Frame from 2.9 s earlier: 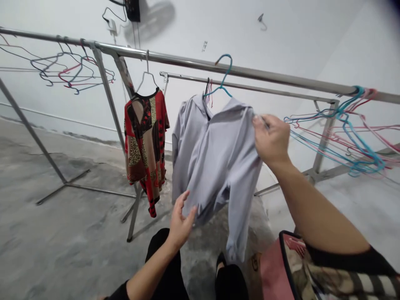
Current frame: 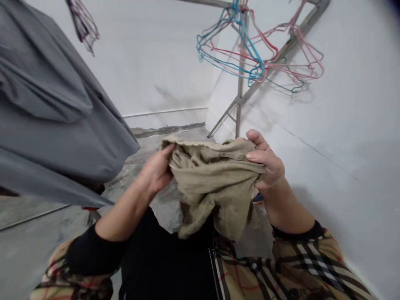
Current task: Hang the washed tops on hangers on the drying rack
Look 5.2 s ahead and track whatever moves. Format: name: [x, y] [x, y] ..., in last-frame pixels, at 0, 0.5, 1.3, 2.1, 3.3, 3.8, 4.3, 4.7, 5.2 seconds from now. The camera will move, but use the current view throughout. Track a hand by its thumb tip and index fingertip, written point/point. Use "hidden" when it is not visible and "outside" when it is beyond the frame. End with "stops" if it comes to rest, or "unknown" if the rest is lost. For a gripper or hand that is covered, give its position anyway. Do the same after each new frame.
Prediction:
khaki collared shirt: [212, 183] [109, 178] [151, 179] [96, 187] [118, 178] [140, 167] [157, 177] [156, 175] [164, 180]
blue hanger: [230, 46] [230, 46] [230, 46] [224, 38] [203, 115] [198, 150] [194, 182] [201, 180] [197, 179]
left hand: [179, 145]/[188, 147] [115, 106]/[130, 115] [141, 149]/[147, 142] [148, 156]/[152, 159] [130, 144]/[134, 144] [137, 144]/[142, 143] [155, 153]/[158, 151] [142, 147]/[148, 144] [176, 180]/[180, 172]
right hand: [243, 151]/[240, 137] [184, 152]/[182, 147] [171, 126]/[162, 125] [245, 58]/[249, 52] [210, 154]/[211, 154] unknown

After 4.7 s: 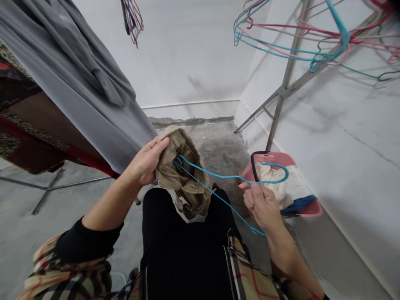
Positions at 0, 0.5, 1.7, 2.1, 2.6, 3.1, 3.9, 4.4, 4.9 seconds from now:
khaki collared shirt: [184, 175] [193, 186] [193, 182] [193, 179] [195, 183] [189, 170] [217, 171] [171, 114] [99, 72]
blue hanger: [228, 183] [224, 181] [208, 153] [197, 151] [195, 155] [178, 142] [211, 119] outside outside
left hand: [172, 140]/[177, 136] [202, 178]/[207, 170] [167, 159]/[170, 155] [159, 160]/[163, 156] [157, 164]/[161, 160] [152, 155]/[155, 153] [137, 140]/[141, 139] [161, 160]/[161, 152] [164, 163]/[168, 158]
right hand: [248, 184]/[238, 187] [229, 176]/[218, 179] [229, 174]/[226, 170] [242, 169]/[243, 164] [241, 175]/[238, 169] [238, 161]/[235, 147] [288, 147]/[289, 148] [218, 8]/[225, 32] outside/[109, 11]

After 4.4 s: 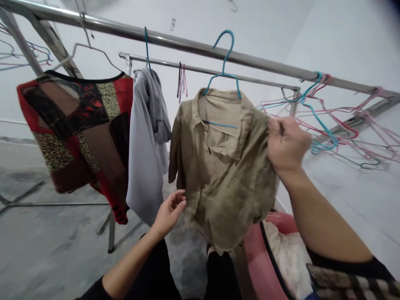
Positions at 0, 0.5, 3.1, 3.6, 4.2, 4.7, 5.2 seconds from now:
khaki collared shirt: [222, 167] [187, 132] [192, 149] stops
blue hanger: [223, 88] [179, 73] hidden hidden hidden hidden hidden
white lace top: [288, 258] hidden [219, 245] [226, 251] [235, 260] [272, 256] [255, 259]
left hand: [186, 201]/[185, 192] [189, 205]/[189, 199] unknown
right hand: [272, 121]/[268, 127] [197, 92]/[198, 100] [250, 254]/[242, 254] [244, 235]/[242, 213] [269, 231]/[259, 224] [296, 239]/[281, 224] [287, 266]/[269, 250]

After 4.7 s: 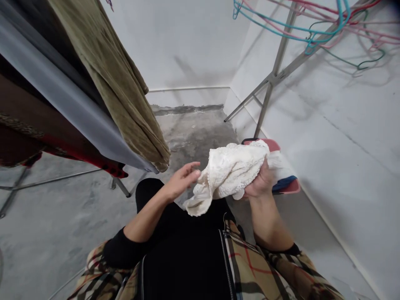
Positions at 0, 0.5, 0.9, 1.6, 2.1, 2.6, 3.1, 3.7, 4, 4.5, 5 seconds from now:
white lace top: [228, 173] [218, 179] [199, 200] [209, 168] [202, 185] [200, 184] [193, 185] [194, 180] [194, 178] [199, 178] [197, 175]
light blue hanger: [297, 23] [297, 23] [297, 23] [297, 23] outside outside outside [232, 173] [228, 173] [217, 173] [224, 163]
left hand: [198, 172]/[198, 165] [198, 165]/[202, 166] [216, 184]/[218, 185] [176, 145]/[177, 141] [201, 164]/[198, 167] [195, 162]/[194, 166] [185, 155]/[182, 158] [186, 149]/[183, 152] [185, 149]/[184, 150] [191, 158]/[195, 155] [205, 168]/[205, 156]
right hand: [262, 155]/[251, 146] [252, 176]/[241, 169] [214, 187]/[210, 179] [238, 145]/[234, 148] [341, 13]/[350, 2] outside [309, 83]/[292, 89] [256, 174]/[250, 175] [249, 174]/[241, 174] [228, 174]/[221, 175] [224, 162]/[219, 165]

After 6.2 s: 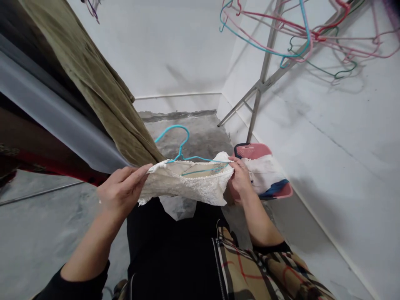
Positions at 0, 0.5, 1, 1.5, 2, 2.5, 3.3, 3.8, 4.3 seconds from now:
white lace top: [186, 183] [187, 180] [188, 178] [198, 174] [184, 100] [162, 95] [131, 89] stops
light blue hanger: [182, 162] [175, 157] [178, 155] [217, 132] outside hidden hidden hidden hidden
white ribbed top: [266, 172] [266, 172] [266, 172] [266, 172] [266, 172] [266, 172] [266, 172] [262, 135] [279, 135]
left hand: [145, 174]/[152, 166] [142, 169]/[146, 165] [148, 166]/[154, 162] [134, 154]/[133, 146] [151, 166]/[153, 156] [153, 172]/[158, 164] [193, 164]/[192, 160] [199, 161]/[196, 159] [205, 167]/[205, 163]
right hand: [228, 164]/[229, 159] [235, 161]/[235, 147] [234, 157]/[226, 154] [263, 145]/[255, 138] outside unknown

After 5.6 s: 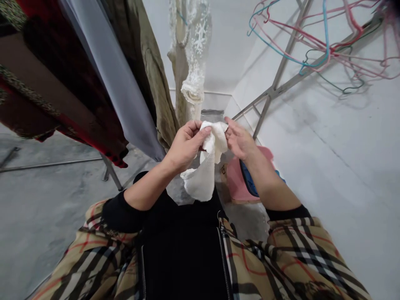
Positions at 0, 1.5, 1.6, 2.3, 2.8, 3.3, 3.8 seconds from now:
white ribbed top: [206, 163] [204, 158] [205, 165] [237, 167] [239, 179] [225, 184] [210, 185]
left hand: [214, 126]/[207, 132] [186, 115]/[183, 109] [184, 123]/[181, 115] [194, 142]/[189, 150] [199, 156]/[195, 155] [216, 166]/[212, 169] [213, 168]/[208, 171]
right hand: [227, 120]/[224, 118] [229, 157]/[226, 153] [237, 155]/[234, 151] [272, 145]/[263, 146] [283, 161]/[265, 162] [276, 128]/[272, 129] [327, 51]/[323, 50]

